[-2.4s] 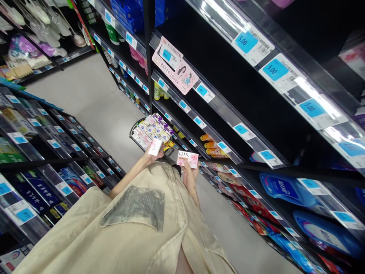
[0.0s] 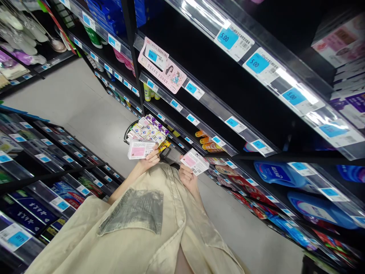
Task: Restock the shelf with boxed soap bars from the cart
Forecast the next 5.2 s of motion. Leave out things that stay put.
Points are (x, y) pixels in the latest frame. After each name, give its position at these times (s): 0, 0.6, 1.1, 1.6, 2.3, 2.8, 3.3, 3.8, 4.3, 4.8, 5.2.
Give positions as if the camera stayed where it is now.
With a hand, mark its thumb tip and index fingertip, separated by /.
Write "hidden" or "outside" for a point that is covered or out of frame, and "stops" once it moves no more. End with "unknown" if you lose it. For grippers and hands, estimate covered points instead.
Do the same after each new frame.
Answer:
pink LUX soap box: (141, 151) (154, 150) (174, 138) (306, 57) (333, 38) (346, 43) (351, 40) stops
pink LUX soap box: (194, 162) (192, 161) (196, 164) (197, 165) (199, 165) (199, 166) (195, 164) (177, 153) (178, 157) (183, 155) (182, 155)
left hand: (155, 145)/(150, 150) (152, 139)/(160, 143) (170, 134)/(169, 131) (311, 52)/(303, 29) (340, 29)/(360, 15) (355, 31)/(363, 18) (218, 158)/(233, 157) (174, 157)/(179, 145) (177, 162)/(182, 151) (183, 159)/(187, 148) (180, 159)/(184, 147)
right hand: (186, 164)/(186, 163) (184, 162)/(185, 167) (197, 163)/(191, 161) unknown

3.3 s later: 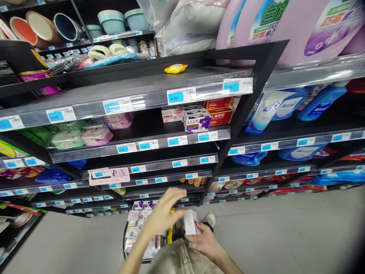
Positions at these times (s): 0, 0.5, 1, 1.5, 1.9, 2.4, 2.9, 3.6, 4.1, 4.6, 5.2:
pink LUX soap box: (191, 223) (164, 233) (168, 237) (170, 229) (168, 230) (178, 224) (176, 226) (171, 227) (166, 232) (171, 222) (176, 224)
left hand: (183, 210)/(188, 198) (165, 239)/(160, 222) (172, 243)/(166, 226) (171, 234)/(165, 219) (170, 236)/(163, 220) (169, 238)/(162, 220) (170, 240)/(161, 226) (170, 237)/(164, 219) (169, 237)/(163, 226) (167, 236)/(162, 220) (171, 235)/(167, 218)
right hand: (193, 223)/(189, 227) (168, 231)/(163, 227) (170, 239)/(164, 235) (174, 225)/(162, 234) (172, 227)/(161, 235) (185, 214)/(166, 232) (184, 215)/(165, 235) (179, 224)/(167, 233) (172, 216)/(167, 226) (175, 212)/(174, 210) (181, 212)/(180, 212)

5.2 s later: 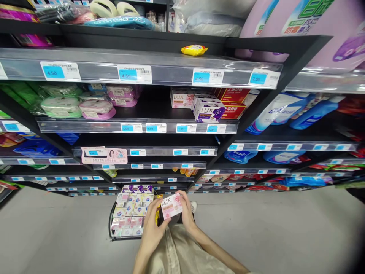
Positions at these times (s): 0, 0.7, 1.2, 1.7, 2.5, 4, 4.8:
pink LUX soap box: (172, 205) (172, 209) (169, 209) (160, 214) (159, 215) (166, 155) (183, 104)
left hand: (165, 215)/(162, 200) (166, 220)/(165, 201) (162, 218)/(166, 201) (168, 218)/(159, 204) (167, 228)/(158, 203) (159, 158)/(162, 151) (180, 103)/(183, 100)
right hand: (179, 196)/(176, 195) (178, 198)/(176, 199) (174, 200)/(172, 198) (179, 198)/(175, 196) (176, 201)/(173, 205) (178, 200)/(174, 193) (182, 201)/(180, 202)

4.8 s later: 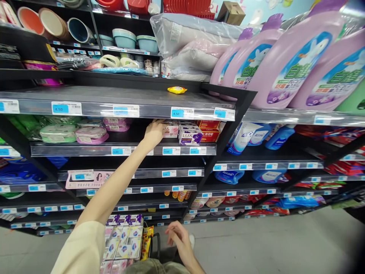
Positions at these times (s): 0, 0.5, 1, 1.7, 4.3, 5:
pink LUX soap box: hidden hidden hidden hidden (172, 264) (171, 250)
left hand: (166, 129)/(170, 127) (168, 129)/(171, 125) (168, 129)/(173, 122) outside (169, 248)/(168, 259) (161, 241)/(162, 255)
right hand: (169, 229)/(168, 231) (167, 229)/(167, 231) (163, 234)/(163, 235) (148, 251)/(151, 251) (172, 263)/(176, 256) (176, 241)/(175, 249)

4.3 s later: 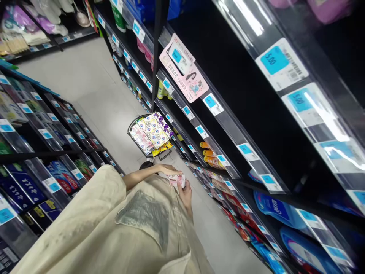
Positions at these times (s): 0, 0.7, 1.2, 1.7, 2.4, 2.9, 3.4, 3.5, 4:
pink LUX soap box: (176, 180) (182, 176) (182, 175) (182, 165) (192, 178) (209, 182) outside outside outside
left hand: (182, 174)/(176, 175) (182, 167)/(175, 171) (185, 163)/(184, 170) (202, 164)/(200, 168) (210, 172)/(208, 180) (210, 170)/(204, 166) outside/(352, 135) outside outside
right hand: (178, 181)/(180, 179) (190, 180)/(184, 178) (196, 190)/(188, 185) (195, 196)/(191, 189) (192, 196)/(188, 190) (193, 197)/(188, 190) (194, 196)/(190, 190) (196, 197)/(191, 191) (200, 201)/(195, 195)

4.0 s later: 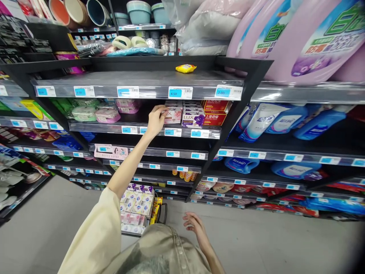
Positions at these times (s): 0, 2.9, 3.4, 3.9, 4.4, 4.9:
purple LUX soap box: hidden (151, 192) (164, 220) (177, 193) (188, 191) (201, 198)
right hand: (189, 215)/(187, 215) (151, 196)/(154, 191) (163, 223)/(164, 216) (177, 196)/(178, 191) (191, 193)/(192, 182) (206, 199)/(207, 189)

